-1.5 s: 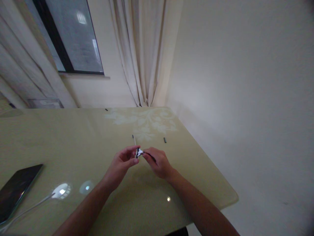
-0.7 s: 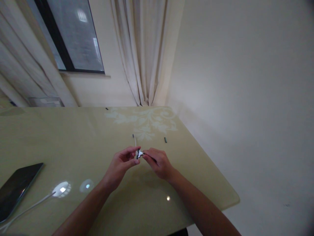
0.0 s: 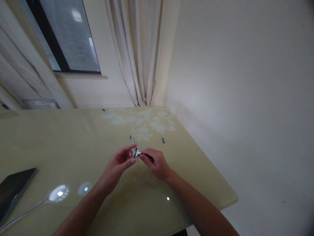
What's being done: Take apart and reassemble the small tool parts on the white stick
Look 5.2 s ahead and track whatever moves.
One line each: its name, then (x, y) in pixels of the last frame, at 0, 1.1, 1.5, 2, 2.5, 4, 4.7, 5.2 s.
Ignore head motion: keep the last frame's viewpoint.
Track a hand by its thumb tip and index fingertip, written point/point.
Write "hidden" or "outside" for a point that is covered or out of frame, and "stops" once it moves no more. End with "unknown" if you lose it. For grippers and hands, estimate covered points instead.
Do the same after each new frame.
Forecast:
black and silver razor handle: (144, 155) (164, 133) (172, 136) (168, 135) (171, 141) stops
razor blade cartridge: (163, 140) (163, 140) (163, 140) (163, 140) hidden (139, 158) (137, 159) (143, 161)
white toothbrush with dark bristles: (132, 141) (133, 145) (131, 147) (133, 146) (159, 135) (149, 151) stops
left hand: (136, 159)/(135, 147) (135, 155)/(132, 156) (134, 157)/(130, 164) (131, 156)/(128, 163) (155, 151)/(152, 157) (142, 162)/(137, 155) (140, 162)/(138, 162) (142, 165)/(141, 158)
right hand: (140, 156)/(138, 157) (162, 134)/(162, 136) (170, 136)/(171, 138) (167, 135)/(169, 138) (157, 131)/(154, 138) (141, 156)/(143, 160) stops

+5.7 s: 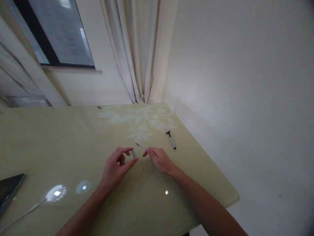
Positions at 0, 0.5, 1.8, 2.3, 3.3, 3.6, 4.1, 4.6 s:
razor blade cartridge: (133, 153) (131, 151) (128, 148) (129, 147) (132, 151) stops
white toothbrush with dark bristles: (145, 149) (140, 152) (139, 153) (140, 152) (143, 153) stops
right hand: (147, 148)/(142, 157) (142, 151)/(139, 158) (141, 151)/(139, 156) (141, 152)/(141, 157) (144, 153)/(144, 159) (144, 153)/(144, 159) (143, 152)/(145, 160) (144, 155)/(150, 161)

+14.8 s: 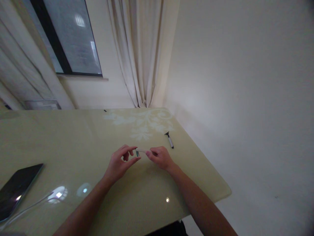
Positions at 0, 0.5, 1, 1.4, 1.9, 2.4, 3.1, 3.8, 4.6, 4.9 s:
razor blade cartridge: (137, 153) (137, 151) (138, 153) (139, 154) (138, 152) (138, 153) (135, 150) (160, 140) (160, 139) (162, 140)
white toothbrush with dark bristles: (146, 152) (147, 149) (148, 149) (146, 153) (148, 150) (145, 153) (143, 154) (177, 133) (178, 136) (177, 137)
left hand: (139, 156)/(138, 148) (139, 156)/(138, 147) (140, 157)/(139, 148) (140, 157)/(139, 149) (140, 157)/(138, 148) (140, 156)/(139, 148) (137, 154)/(136, 147) (161, 142)/(158, 138) (160, 142)/(158, 137) (163, 141)/(160, 138)
right hand: (147, 151)/(155, 158) (148, 150)/(157, 157) (149, 150)/(156, 157) (147, 152)/(155, 159) (148, 151)/(157, 157) (147, 152)/(155, 159) (144, 153)/(153, 159) (176, 135)/(173, 134) (179, 141)/(176, 137) (179, 140)/(176, 137)

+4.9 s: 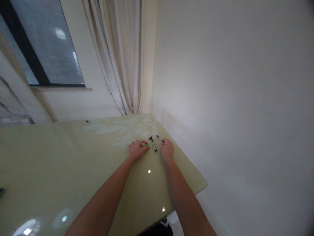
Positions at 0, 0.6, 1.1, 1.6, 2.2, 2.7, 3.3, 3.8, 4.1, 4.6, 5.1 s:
black and silver razor handle: (153, 144) (153, 144) (153, 144) (153, 144) (153, 144) (153, 144) (153, 144) (153, 142) (151, 142) (120, 150) (117, 157)
razor blade cartridge: (147, 145) (147, 144) (147, 144) (147, 143) (147, 143) (147, 143) (146, 144) (124, 149) (97, 156) (94, 159) (109, 155)
left hand: (149, 146)/(146, 143) (147, 146)/(144, 142) (139, 148)/(140, 150) (138, 150)/(131, 156) (135, 151)/(129, 157) (137, 151)/(132, 158) (148, 147)/(144, 140) (125, 151)/(125, 147) (99, 157)/(97, 155) (96, 160)/(96, 156) (112, 157)/(112, 152)
right hand: (165, 143)/(162, 141) (163, 145)/(160, 142) (138, 149)/(138, 149) (139, 147)/(142, 151) (142, 146)/(143, 150) (152, 136)/(152, 141) (157, 136)/(157, 141) (151, 141)/(155, 141) (153, 140)/(154, 143) (123, 151)/(123, 149) (118, 158)/(116, 154)

